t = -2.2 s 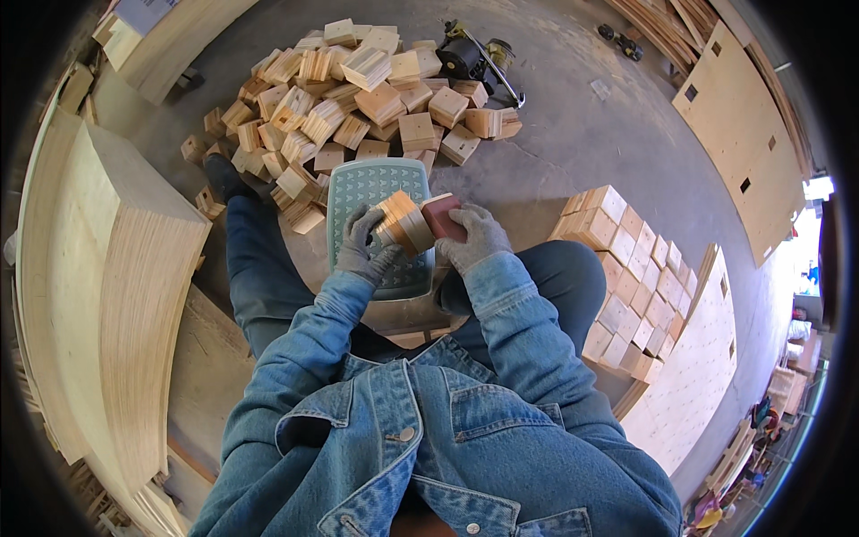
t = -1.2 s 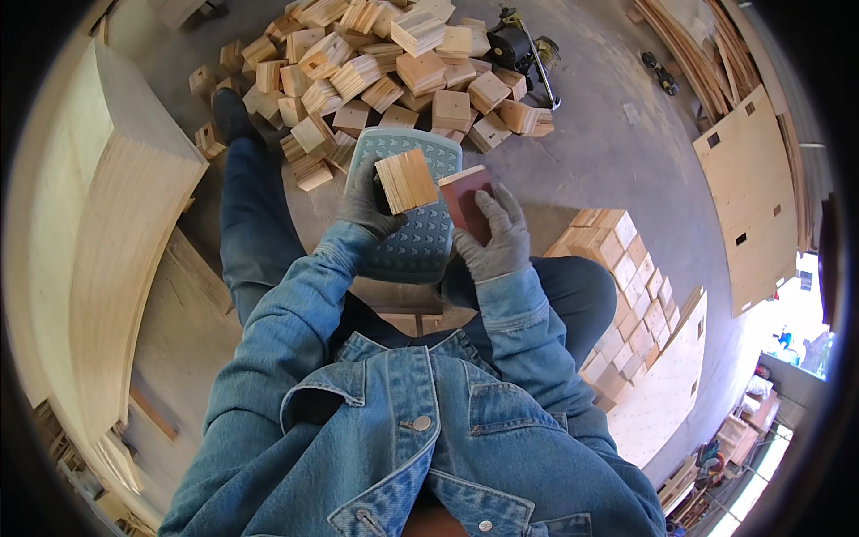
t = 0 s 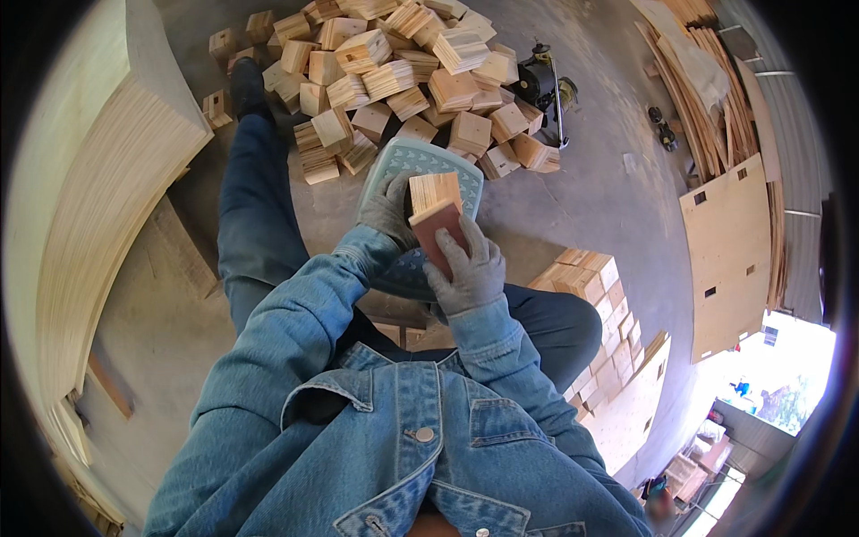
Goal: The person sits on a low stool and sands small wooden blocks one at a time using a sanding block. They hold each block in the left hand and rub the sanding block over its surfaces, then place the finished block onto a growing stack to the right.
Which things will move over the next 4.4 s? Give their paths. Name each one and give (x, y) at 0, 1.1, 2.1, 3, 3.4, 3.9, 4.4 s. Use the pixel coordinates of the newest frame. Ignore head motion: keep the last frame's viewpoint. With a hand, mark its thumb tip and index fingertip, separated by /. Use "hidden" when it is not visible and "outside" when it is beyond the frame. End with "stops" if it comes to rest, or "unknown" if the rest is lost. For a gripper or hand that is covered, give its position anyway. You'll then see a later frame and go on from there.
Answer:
layered wooden block: (435, 193) (421, 203) (426, 205) (418, 212) (431, 189) (426, 195) (422, 206)
red-brown sanding block: (440, 236) (431, 152) (444, 163) (435, 199) (437, 214) (441, 213) (429, 152)
right hand: (432, 273)/(441, 235) (421, 183)/(432, 150) (434, 195)/(446, 160) (428, 237)/(437, 197) (436, 251)/(437, 215) (434, 250)/(441, 211) (426, 184)/(432, 149)

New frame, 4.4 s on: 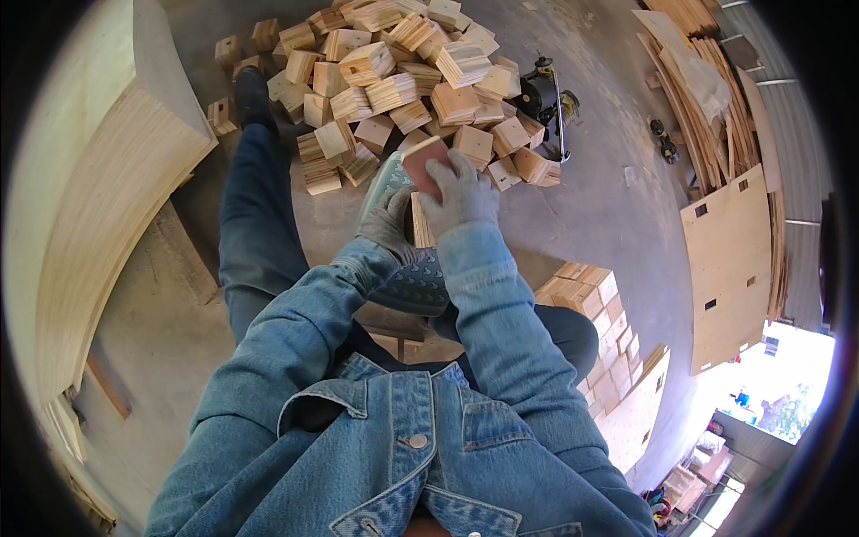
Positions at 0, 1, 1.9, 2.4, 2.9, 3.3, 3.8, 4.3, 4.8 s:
layered wooden block: (421, 220) (421, 221) (437, 219) (412, 199) (313, 189) (333, 199) (338, 198) (392, 205) (431, 222)
red-brown sanding block: (428, 168) (431, 173) (473, 157) (491, 231) (491, 224) (424, 224) (435, 217) (444, 249) (444, 249)
left hand: (428, 247)/(416, 191) (431, 242)/(421, 190) (429, 247)/(417, 190) (418, 219)/(398, 178) (305, 201)/(296, 184) (325, 214)/(310, 190) (328, 213)/(323, 192) (351, 218)/(347, 188) (415, 230)/(413, 186)
right hand: (425, 200)/(431, 165) (424, 208)/(433, 171) (464, 180)/(484, 151) (474, 251)/(499, 227) (472, 243)/(493, 221) (419, 253)/(430, 219) (417, 236)/(432, 212) (470, 214)/(468, 200) (503, 248)/(472, 232)

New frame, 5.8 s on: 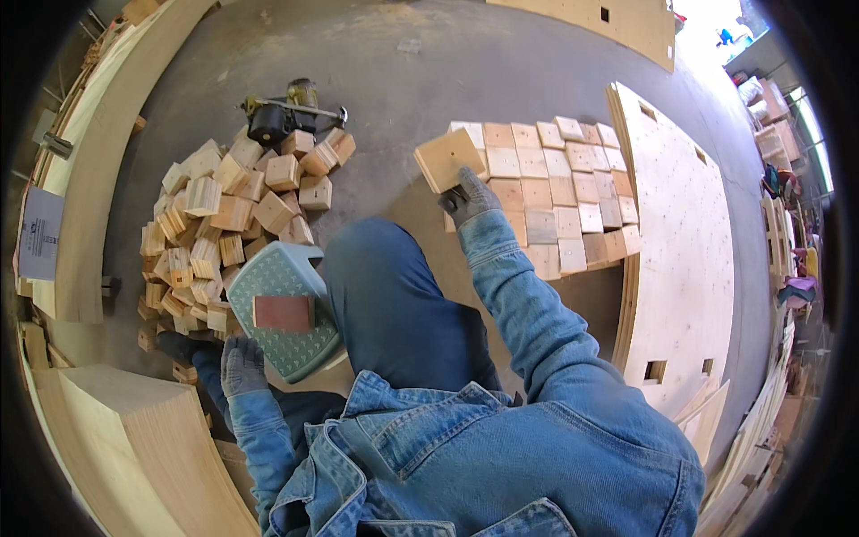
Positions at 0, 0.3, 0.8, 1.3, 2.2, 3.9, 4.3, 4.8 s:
layered wooden block: (450, 161) (448, 246) (465, 214) (465, 218) (465, 212) hidden hidden hidden
right hand: (461, 172)/(452, 173) (455, 248)/(451, 255) (470, 220)/(464, 226) (464, 223)/(458, 230) (438, 276)/(436, 283) (311, 203)/(307, 185) (301, 252)/(297, 228) (298, 264)/(292, 237)

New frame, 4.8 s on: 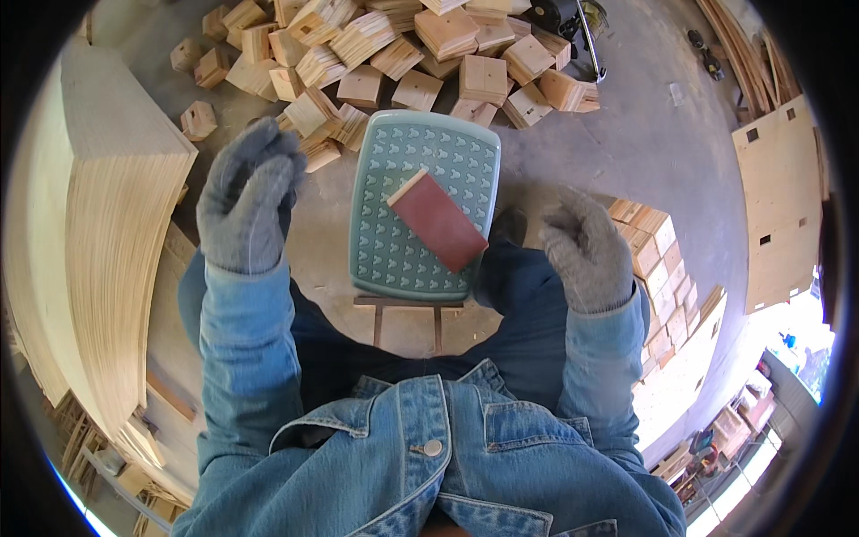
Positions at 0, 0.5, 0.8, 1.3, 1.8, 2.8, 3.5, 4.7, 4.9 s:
red-brown sanding block: (438, 220) (438, 220) (438, 220) (438, 220) (438, 220) (438, 220) (426, 201) (443, 241) (456, 232)
layered wooden block: (313, 115) (313, 115) (313, 115) (313, 115) (313, 115) (298, 119) (358, 181) (428, 174) (434, 179)
left hand: (278, 170)/(269, 130) (346, 188)/(343, 125) (362, 221)/(359, 161) (279, 234)/(269, 205) (336, 157)/(302, 122) (309, 145)/(276, 110) (365, 218)/(319, 147) (435, 208)/(437, 141) (435, 210)/(430, 149)
right hand: (544, 237)/(558, 195) (549, 292)/(571, 246) (556, 300)/(581, 262) (497, 278)/(519, 232) (530, 259)/(552, 224) (514, 269)/(548, 224) (423, 241)/(447, 182) (431, 283)/(470, 226) (444, 271)/(482, 222)

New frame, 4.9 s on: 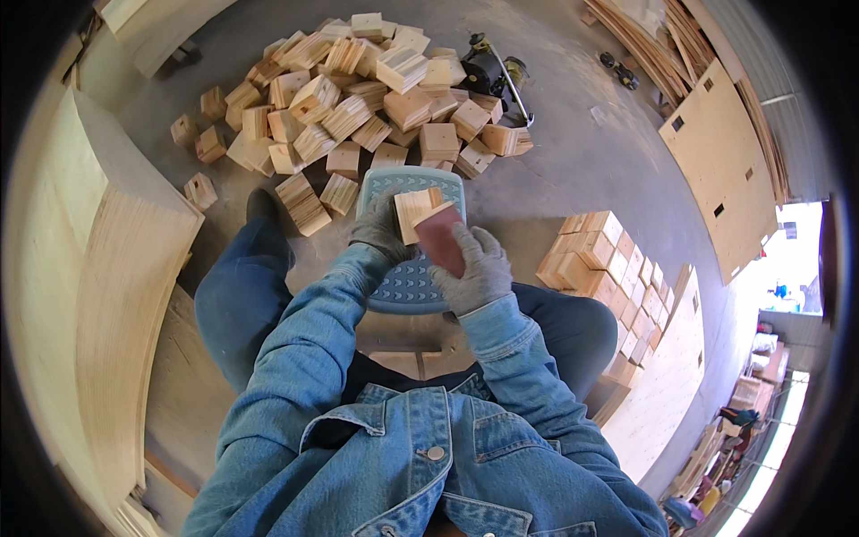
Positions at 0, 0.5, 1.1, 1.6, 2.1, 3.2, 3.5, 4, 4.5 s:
red-brown sanding block: (443, 238) (459, 207) (457, 198) (464, 202) (508, 234) (498, 232) (489, 222) (449, 194) (437, 187)
left hand: (422, 235)/(410, 193) (422, 247)/(406, 191) (421, 248)/(408, 191) (421, 253)/(397, 182) (421, 241)/(416, 203) (415, 248)/(413, 221) (395, 239)/(369, 176) (417, 239)/(404, 194) (425, 237)/(407, 194)
right hand: (439, 273)/(460, 227) (466, 244)/(460, 208) (468, 234)/(461, 199) (474, 242)/(472, 201) (500, 268)/(517, 234) (492, 267)/(510, 231) (481, 254)/(501, 218) (436, 229)/(453, 190) (426, 218)/(442, 179)

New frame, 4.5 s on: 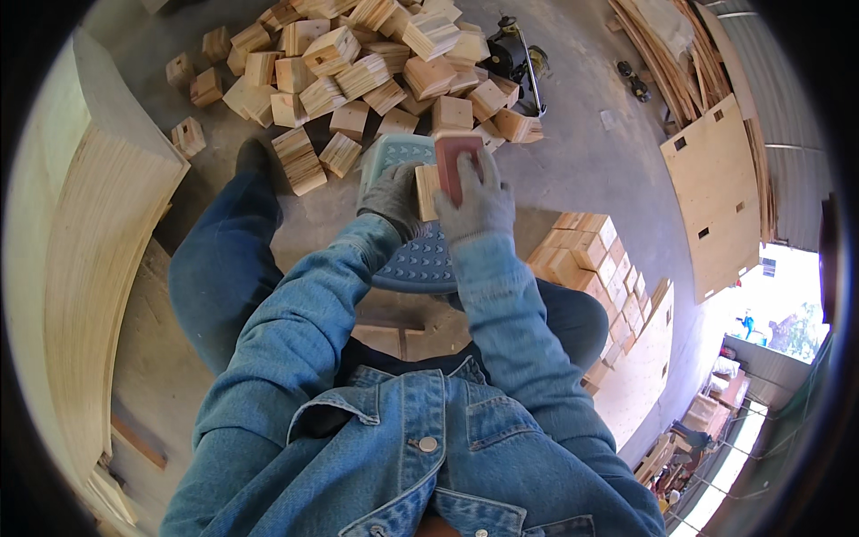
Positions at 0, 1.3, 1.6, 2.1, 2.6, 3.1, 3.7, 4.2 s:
red-brown sanding block: (459, 165) (460, 237) (461, 141) (472, 236) (475, 155) (469, 176) (469, 228) (472, 149)
layered wooden block: (428, 192) (446, 188) (435, 191) (446, 191) (442, 193) (437, 192) (448, 188) (438, 192)
right hand: (442, 195)/(464, 157) (447, 271)/(456, 232) (449, 177)/(462, 139) (457, 266)/(469, 228) (459, 190)/(475, 152) (456, 207)/(470, 168) (457, 260)/(467, 221) (456, 182)/(471, 144)

